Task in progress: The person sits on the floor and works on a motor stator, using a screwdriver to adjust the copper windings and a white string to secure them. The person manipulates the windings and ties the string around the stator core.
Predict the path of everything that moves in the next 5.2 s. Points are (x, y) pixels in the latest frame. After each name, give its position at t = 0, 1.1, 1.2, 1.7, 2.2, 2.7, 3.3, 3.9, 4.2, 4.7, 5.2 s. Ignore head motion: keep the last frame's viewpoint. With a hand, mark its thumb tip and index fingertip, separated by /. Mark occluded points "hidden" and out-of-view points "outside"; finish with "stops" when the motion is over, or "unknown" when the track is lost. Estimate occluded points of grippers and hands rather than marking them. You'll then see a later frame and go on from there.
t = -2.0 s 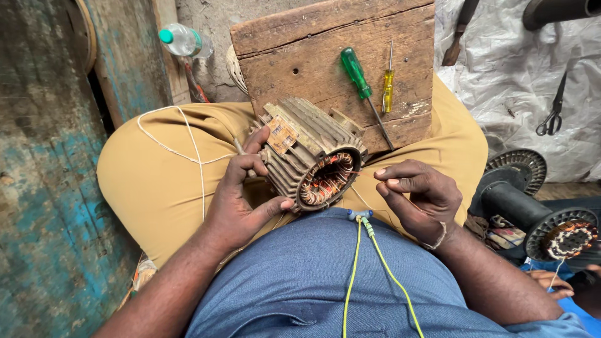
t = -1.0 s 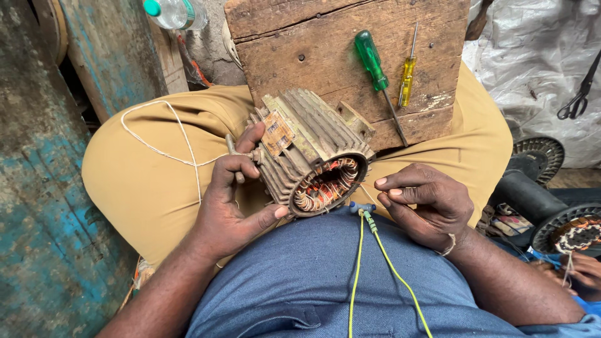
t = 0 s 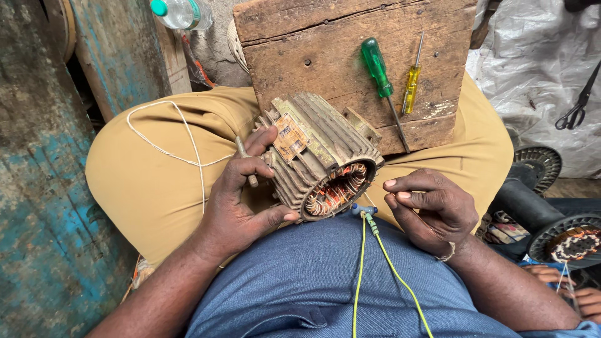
finned motor stator with copper windings: (316, 157) (312, 166) (311, 167) (305, 169) (306, 172) (299, 184) (286, 188) (295, 134) (295, 129) (270, 194) (270, 197)
long white string: (201, 165) (197, 175) (196, 174) (195, 175) (194, 178) (194, 212) (226, 254) (236, 213) (241, 207) (244, 230) (245, 229)
left hand: (297, 216)/(268, 174) (298, 220)/(266, 176) (298, 221)/(267, 180) (298, 226)/(267, 181) (299, 226)/(267, 181) (287, 213)/(265, 156) (279, 202)/(256, 154) (261, 101)/(262, 64) (257, 98)/(261, 54) (292, 188)/(268, 164) (284, 192)/(277, 184)
right hand: (390, 199)/(402, 197) (379, 213)/(389, 215) (378, 214)/(388, 215) (380, 206)/(392, 212) (374, 213)/(381, 220) (340, 212)/(337, 218) (316, 217)/(302, 214) (306, 158)/(288, 151) (303, 151)/(286, 137) (303, 161)/(300, 147) (303, 161)/(307, 147)

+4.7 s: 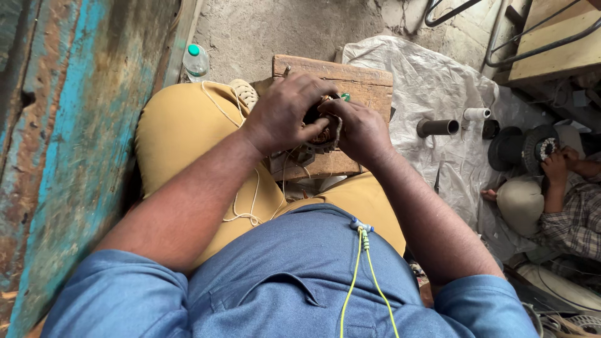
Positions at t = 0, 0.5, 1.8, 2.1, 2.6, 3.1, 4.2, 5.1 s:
finned motor stator with copper windings: (313, 122) (312, 125) (316, 124) (318, 124) (319, 123) (321, 123) (324, 121) (330, 114)
small yellow screwdriver: (368, 121) (368, 121) (368, 121) (368, 121) (368, 121) (368, 121) (379, 123) (364, 138)
long white string: (257, 175) (258, 175) (260, 177) (261, 177) (260, 172) (260, 172) (258, 168) (265, 158)
left hand: (327, 122)/(332, 87) (325, 120)/(326, 109) (318, 122)/(318, 115) (317, 125)/(316, 115) (318, 133)/(312, 125) (314, 129)/(313, 118) (315, 131)/(305, 127) (320, 128)/(308, 122)
right hand: (324, 124)/(326, 112) (326, 121)/(329, 114) (328, 132)/(328, 121) (326, 132)/(326, 119) (350, 132)/(351, 126) (370, 135)/(367, 125) (381, 131)/(378, 123) (367, 146)/(377, 127)

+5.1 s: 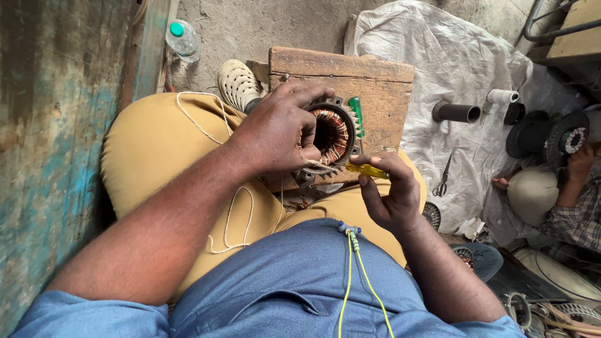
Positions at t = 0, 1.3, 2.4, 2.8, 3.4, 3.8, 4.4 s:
small yellow screwdriver: (360, 168) (361, 164) (368, 159) (361, 170) (369, 168) (355, 168) (357, 165)
left hand: (310, 153)/(296, 147) (312, 159)/(298, 150) (313, 153)/(305, 142) (317, 153)/(308, 142) (311, 154)/(298, 146) stops
right hand: (362, 176)/(374, 160) (371, 170)/(380, 158) (375, 163)/(382, 151) (367, 177)/(373, 164) (377, 172)/(388, 163) (363, 173)/(370, 163) (367, 170)/(375, 161)

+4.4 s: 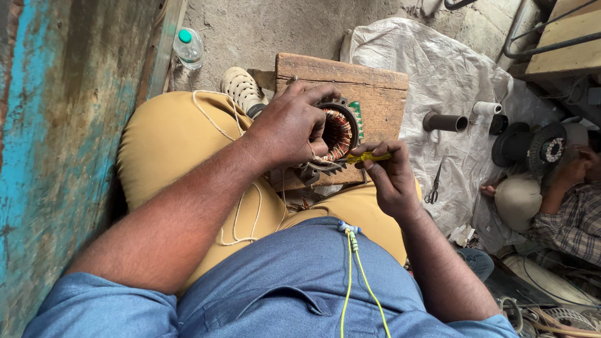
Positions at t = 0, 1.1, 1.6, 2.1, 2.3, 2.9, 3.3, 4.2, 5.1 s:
left hand: (317, 147)/(306, 141) (315, 146)/(305, 140) (317, 146)/(307, 140) (315, 148)/(304, 141) (316, 148)/(305, 141) (317, 150)/(306, 141) (317, 148)/(306, 141) (317, 148)/(306, 140) (325, 145)/(326, 138)
right hand: (369, 163)/(376, 153) (366, 170)/(374, 162) (369, 161)/(377, 152) (364, 175)/(373, 168) (361, 175)/(367, 167) (367, 167)/(375, 158) (367, 167)/(374, 158) (362, 170)/(368, 162) (368, 165)/(376, 156)

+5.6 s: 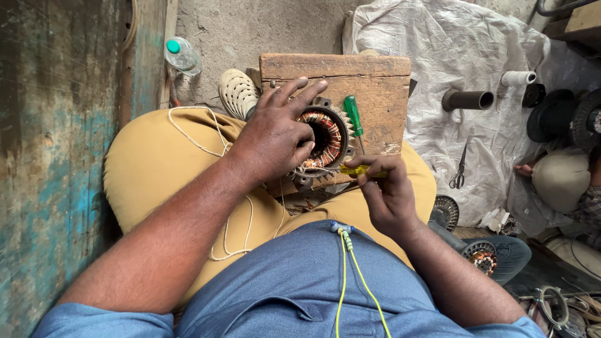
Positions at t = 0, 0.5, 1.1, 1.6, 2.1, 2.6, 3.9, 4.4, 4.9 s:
finned motor stator with copper windings: (317, 141) (319, 141) (318, 140) (317, 140) (317, 143) (319, 142) (317, 148) stops
small yellow screwdriver: (355, 170) (344, 167) (346, 163) (346, 158) (354, 164) (346, 163) (391, 172) (400, 112) (366, 131)
right hand: (362, 177)/(369, 170) (357, 174)/(361, 170) (357, 167)/(363, 159) (357, 161)/(362, 154) (363, 169)/(372, 162) (355, 167)/(363, 162) (393, 165)/(399, 152) (386, 123)/(407, 103) (355, 165)/(366, 147)

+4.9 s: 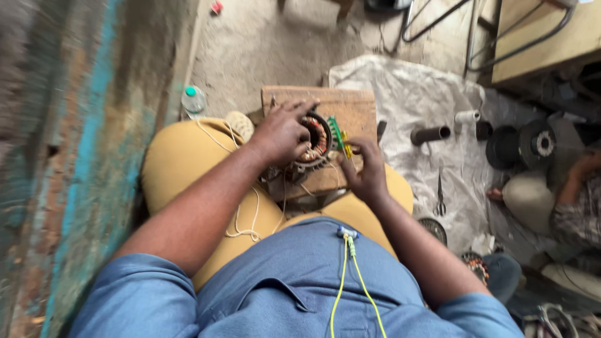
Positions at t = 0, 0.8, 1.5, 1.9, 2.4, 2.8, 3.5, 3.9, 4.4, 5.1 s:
long white string: (256, 192) (253, 191) (254, 181) (254, 180) (254, 181) (257, 183) (279, 143) (239, 179) (258, 189) (258, 197)
left hand: (304, 147)/(304, 144) (308, 145)/(307, 139) (308, 143)/(306, 138) (309, 143)/(308, 137) (307, 137)/(307, 133) (308, 133)/(310, 126) (302, 120)/(296, 112) (254, 148)/(272, 141) (291, 161)/(304, 148) (292, 168)/(302, 154)
right hand: (339, 157)/(346, 141) (314, 197)/(310, 183) (313, 162)/(313, 155) (314, 155)/(319, 151) (318, 159)/(315, 158) (341, 193)/(339, 194) (346, 198)/(343, 198) (350, 202)/(348, 202) (479, 284)/(473, 278) (546, 256)/(556, 244)

